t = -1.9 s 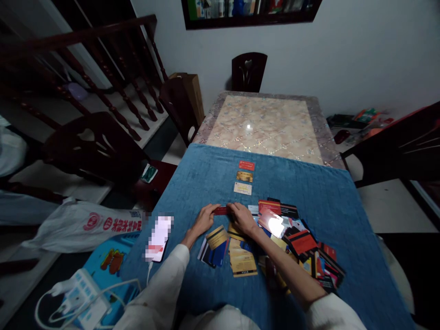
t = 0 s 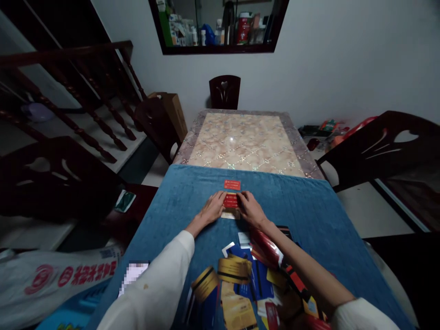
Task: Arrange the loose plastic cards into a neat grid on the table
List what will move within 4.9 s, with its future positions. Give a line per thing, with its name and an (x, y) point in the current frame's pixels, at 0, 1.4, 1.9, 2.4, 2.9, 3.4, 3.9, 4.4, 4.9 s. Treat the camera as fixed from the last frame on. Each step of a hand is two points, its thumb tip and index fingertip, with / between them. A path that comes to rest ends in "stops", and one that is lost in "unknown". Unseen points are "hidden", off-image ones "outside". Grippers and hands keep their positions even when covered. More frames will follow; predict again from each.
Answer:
red plastic card: (231, 201) (232, 184) stops
red plastic card: hidden hidden hidden hidden hidden (299, 273) (291, 262) (281, 260) (274, 260)
left hand: (223, 208)/(231, 194) (227, 187)/(229, 183) (226, 187)/(230, 183) (228, 188)/(233, 183) (248, 219)/(256, 208) (292, 283)/(306, 267) (281, 281)/(285, 265) (272, 269)/(279, 257) (264, 268)/(278, 257)
right hand: (239, 208)/(235, 193) (240, 189)/(234, 183) (240, 189)/(234, 183) (249, 196)/(243, 191) (267, 219)/(260, 213) (311, 274)/(300, 259) (292, 271)/(285, 259) (291, 272)/(284, 254) (284, 270)/(277, 256)

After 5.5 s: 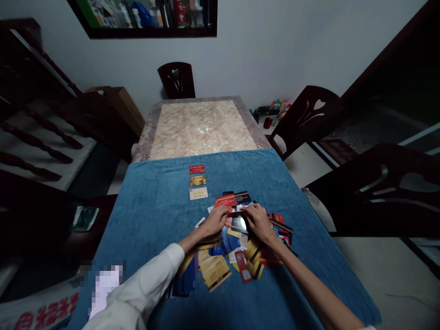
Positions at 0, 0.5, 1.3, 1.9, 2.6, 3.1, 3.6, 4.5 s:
red plastic card: (235, 214) (235, 212) (230, 211) (223, 213) (221, 213) (218, 210) (214, 203) (198, 175)
left hand: (226, 215)/(234, 215) (224, 216)/(232, 214) (227, 214)/(232, 205) (217, 212)/(221, 209) (212, 215)/(219, 205) (211, 213)/(218, 203) (208, 210)/(213, 195) (195, 183)/(197, 172)
right hand: (246, 213)/(239, 210) (244, 213)/(241, 212) (240, 209)/(230, 204) (231, 214)/(225, 208) (232, 216)/(227, 209) (232, 216)/(224, 204) (224, 208)/(219, 198) (209, 180)/(204, 171)

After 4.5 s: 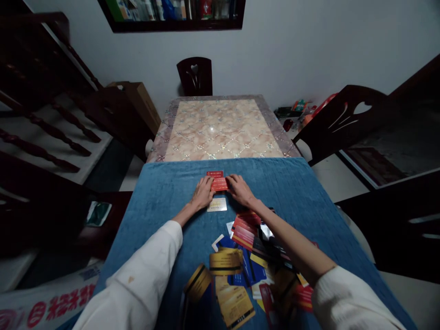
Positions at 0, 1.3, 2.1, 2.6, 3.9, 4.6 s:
red plastic card: (219, 184) (216, 176) stops
black plastic card: hidden hidden (265, 248) (265, 248) (265, 252) (262, 240)
left hand: (213, 191)/(216, 179) (210, 180)/(213, 173) (214, 184)/(220, 175) (237, 217)/(246, 209) (257, 260)/(260, 249) (250, 241)/(260, 234)
right hand: (229, 189)/(224, 178) (223, 180)/(220, 174) (241, 186)/(235, 181) (262, 216)/(254, 210) (275, 265)/(268, 252) (276, 246)/(268, 235)

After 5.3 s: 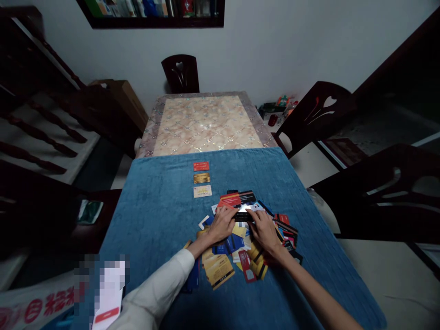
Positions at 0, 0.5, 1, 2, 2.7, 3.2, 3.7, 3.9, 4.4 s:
black plastic card: (242, 216) (241, 217) (240, 216) (221, 208) (193, 182) (183, 172) stops
left hand: (233, 220)/(241, 211) (232, 216)/(240, 212) (231, 216)/(239, 210) (214, 213)/(219, 200) (186, 190)/(190, 177) (178, 178)/(181, 168) stops
right hand: (251, 220)/(246, 209) (250, 221)/(244, 209) (250, 220)/(244, 208) (228, 212)/(226, 200) (201, 188)/(198, 177) (189, 175)/(188, 167) stops

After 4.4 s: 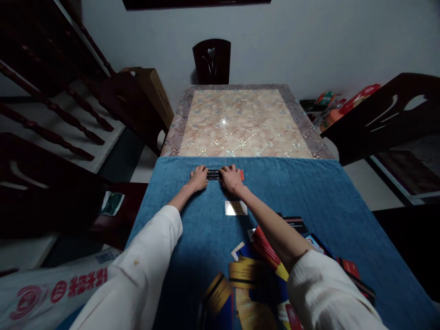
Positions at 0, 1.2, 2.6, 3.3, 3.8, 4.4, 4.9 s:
red plastic card: (265, 247) (265, 247) (274, 248) (273, 247) (272, 241) (270, 240) (268, 240)
left hand: (206, 180)/(210, 172) (235, 198)/(244, 189) (270, 259)/(277, 248) (267, 254)/(276, 246) (266, 248)/(271, 250) (261, 260)/(265, 252) (258, 259)/(265, 246)
right hand: (221, 180)/(218, 173) (258, 198)/(255, 196) (281, 262)/(279, 247) (279, 251)/(278, 252) (285, 255)/(282, 255) (278, 264)/(277, 259) (278, 265)/(272, 249)

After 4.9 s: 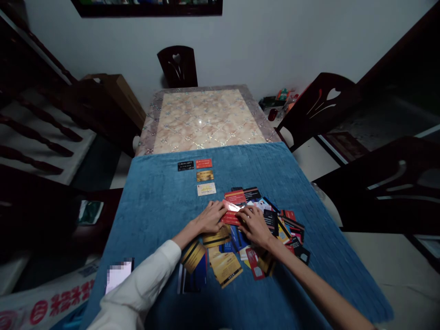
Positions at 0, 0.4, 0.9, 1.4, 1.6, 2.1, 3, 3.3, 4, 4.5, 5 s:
red plastic card: (232, 210) (233, 210) (231, 209) (227, 210) (226, 207) (218, 190) (204, 165) stops
left hand: (224, 224)/(229, 214) (224, 225)/(231, 212) (224, 227)/(229, 213) (223, 221)/(228, 207) (221, 215)/(225, 203) (212, 197)/(215, 186) (200, 172)/(201, 164) (199, 169)/(200, 164) (199, 169)/(200, 163) (200, 169)/(202, 163) (201, 172)/(205, 167)
right hand: (239, 226)/(235, 215) (238, 226)/(236, 212) (238, 226)/(237, 213) (236, 220)/(234, 205) (234, 215)/(232, 201) (225, 197)/(222, 185) (212, 169)/(208, 161) (212, 167)/(208, 161) (210, 167)/(208, 161) (210, 166)/(208, 162) (213, 170)/(209, 162)

